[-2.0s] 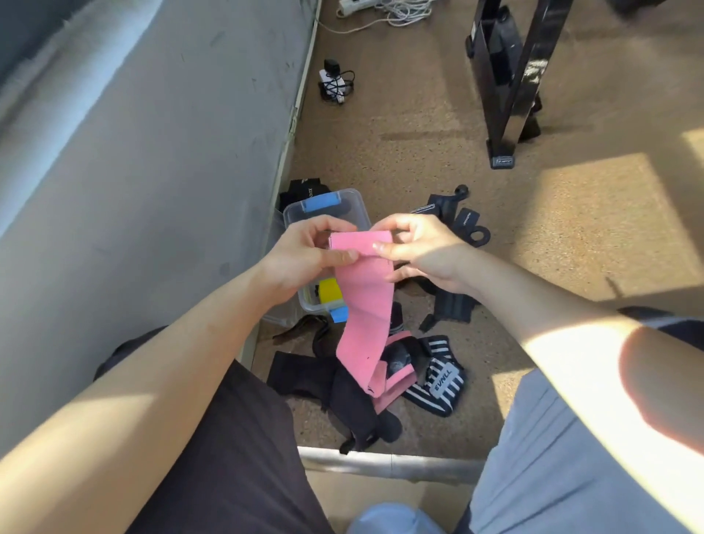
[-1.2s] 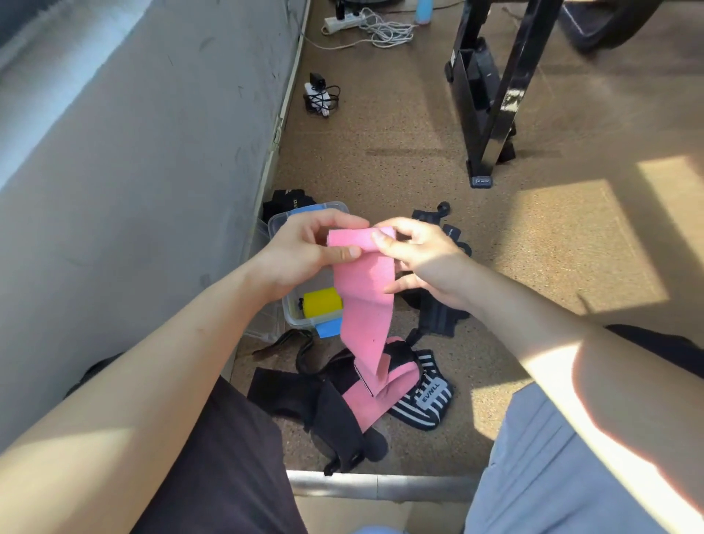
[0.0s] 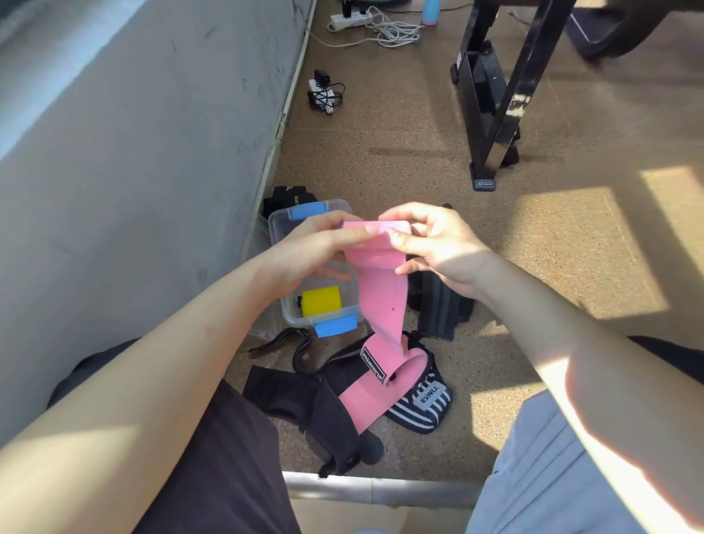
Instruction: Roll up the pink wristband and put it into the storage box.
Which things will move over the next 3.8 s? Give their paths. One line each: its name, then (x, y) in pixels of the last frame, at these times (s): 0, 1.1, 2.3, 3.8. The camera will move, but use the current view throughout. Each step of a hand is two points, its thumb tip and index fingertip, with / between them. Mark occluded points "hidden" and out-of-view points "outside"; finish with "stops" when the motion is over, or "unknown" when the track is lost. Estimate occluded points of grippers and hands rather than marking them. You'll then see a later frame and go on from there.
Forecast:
pink wrist wrap: (381, 284) (377, 272) (372, 267) (380, 250)
left hand: (377, 231)/(373, 230) (373, 209)/(382, 223) (370, 225)/(369, 233) (365, 202)/(377, 217)
right hand: (386, 237)/(379, 224) (389, 230)/(382, 211) (382, 249)/(377, 214) (390, 221)/(388, 204)

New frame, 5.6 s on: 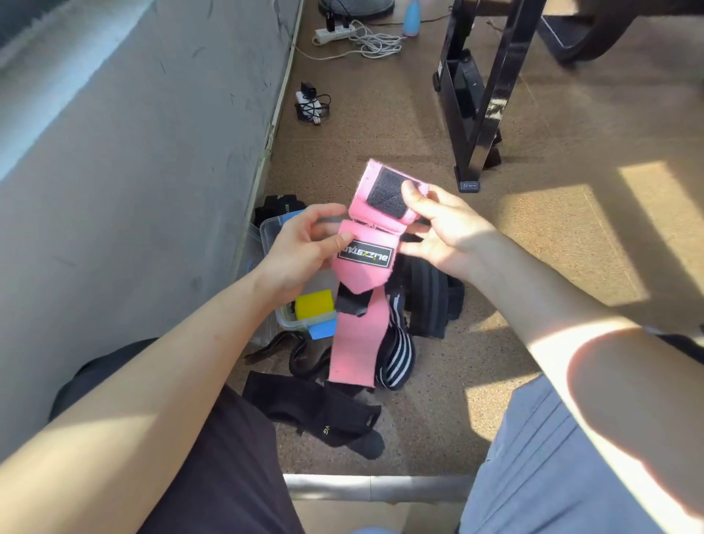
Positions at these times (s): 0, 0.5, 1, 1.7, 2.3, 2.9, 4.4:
pink wrist wrap: (374, 231) (403, 207) (404, 219) (384, 220) (372, 225) (366, 229) (373, 238)
left hand: (348, 235)/(347, 215) (369, 278)/(363, 270) (353, 254)/(352, 262) (335, 223)/(356, 203) (351, 227)/(342, 209) (343, 224)/(347, 206) (351, 248)/(355, 217)
right hand: (397, 192)/(392, 194) (429, 168)/(426, 176) (422, 184)/(425, 190) (399, 187)/(396, 211) (391, 191)/(380, 205) (403, 200)/(401, 186) (389, 227)/(386, 191)

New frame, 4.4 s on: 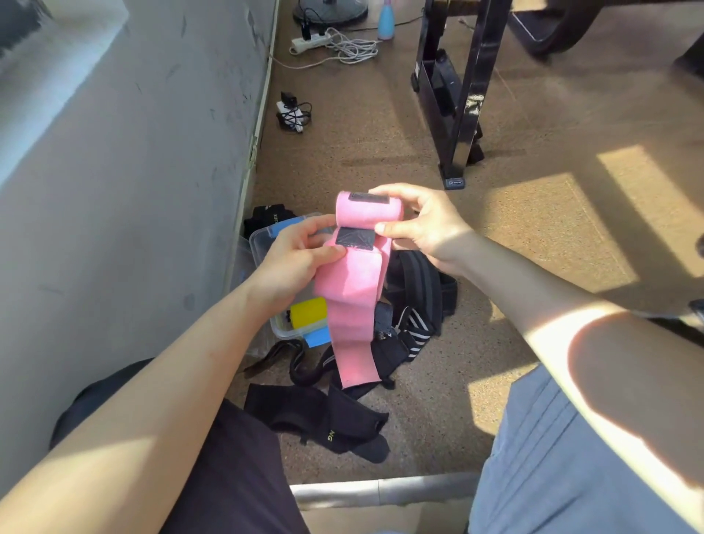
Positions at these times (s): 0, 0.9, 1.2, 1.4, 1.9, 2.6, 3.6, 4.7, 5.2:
pink wrist wrap: (361, 242) (372, 224) (360, 235) (360, 234) (365, 228) (350, 226) (346, 233) (327, 232) (312, 231)
black wrist wrap with white stripes: (409, 330) (409, 330) (409, 330) (409, 330) (409, 330) (409, 330) (409, 330) (394, 311) (419, 330)
left hand: (340, 253)/(343, 223) (354, 249)/(352, 222) (348, 243)/(351, 230) (347, 242)/(351, 227) (345, 244)/(358, 225) (340, 229)/(334, 204) (345, 225)/(347, 211) (317, 220)/(330, 211) (307, 215)/(318, 208)
right hand: (376, 230)/(370, 195) (390, 205)/(396, 173) (374, 212)/(377, 199) (376, 211)/(383, 177) (376, 234)/(378, 195) (364, 207)/(356, 202) (361, 217)/(358, 190) (381, 242)/(381, 232) (370, 218)/(372, 218)

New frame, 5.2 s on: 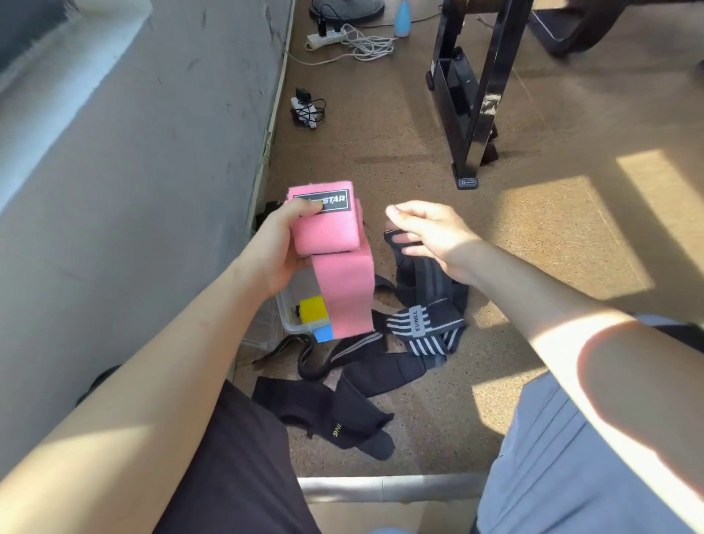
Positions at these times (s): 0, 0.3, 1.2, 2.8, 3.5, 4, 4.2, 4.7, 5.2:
pink wrist wrap: (327, 226) (351, 228) (351, 226) (290, 186) (268, 221) (287, 259) (289, 265) (277, 266) (282, 265)
left hand: (322, 209)/(333, 204) (354, 229)/(347, 205) (357, 221)/(357, 212) (285, 170)/(298, 184) (301, 257)/(286, 230) (295, 294)/(287, 268) (292, 291)/(282, 260) stops
right hand: (384, 214)/(385, 214) (369, 202)/(359, 215) (367, 238)/(368, 195) (317, 193)/(314, 181) (300, 239)/(294, 231) (308, 271)/(315, 247) (309, 275)/(318, 254) (305, 290)/(295, 262) (311, 288)/(298, 265)

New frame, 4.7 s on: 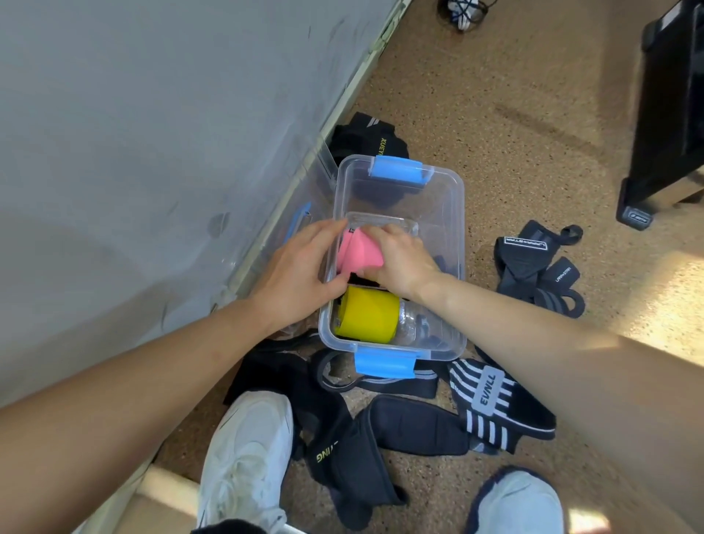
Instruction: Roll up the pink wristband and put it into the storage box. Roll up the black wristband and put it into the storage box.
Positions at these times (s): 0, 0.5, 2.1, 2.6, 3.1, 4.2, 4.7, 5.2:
pink wrist wrap: (359, 252) (381, 273) hidden (555, 331) stops
black wrist wrap with white stripes: (497, 402) (497, 402) (581, 357) (605, 384) (557, 390) (563, 445) stops
black wrist wrap with gray stripes: (521, 264) (521, 264) (521, 264) (521, 264) (521, 264) (520, 352) (520, 323) (499, 302)
left hand: (345, 274)/(343, 216) (345, 272)/(346, 223) (511, 319)/(494, 312) (557, 301)/(554, 283) (476, 333)/(455, 315) (486, 356)/(493, 330) (497, 307)/(514, 309) (477, 275)/(475, 265)
right hand: (361, 271)/(364, 222) (376, 279)/(370, 235) unknown

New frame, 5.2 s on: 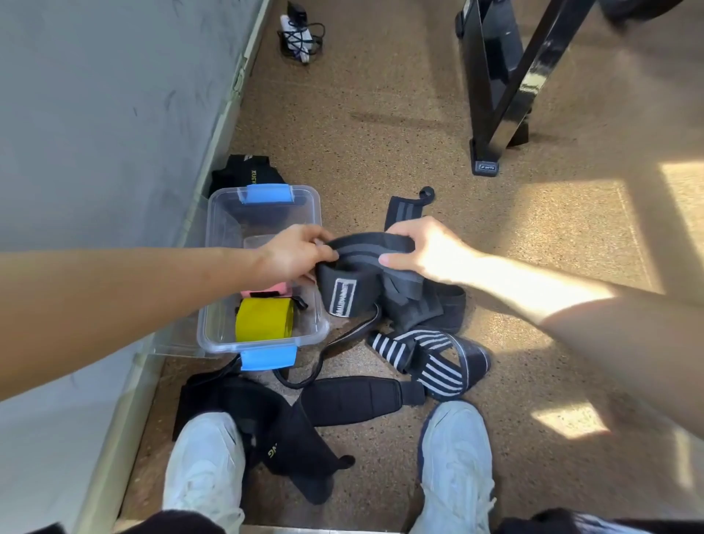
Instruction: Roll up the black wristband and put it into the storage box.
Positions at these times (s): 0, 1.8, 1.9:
black wrist wrap with gray stripes: (368, 270) (304, 258) (295, 248)
left hand: (334, 254)/(336, 247) (318, 195)/(313, 205) (315, 180)/(309, 190)

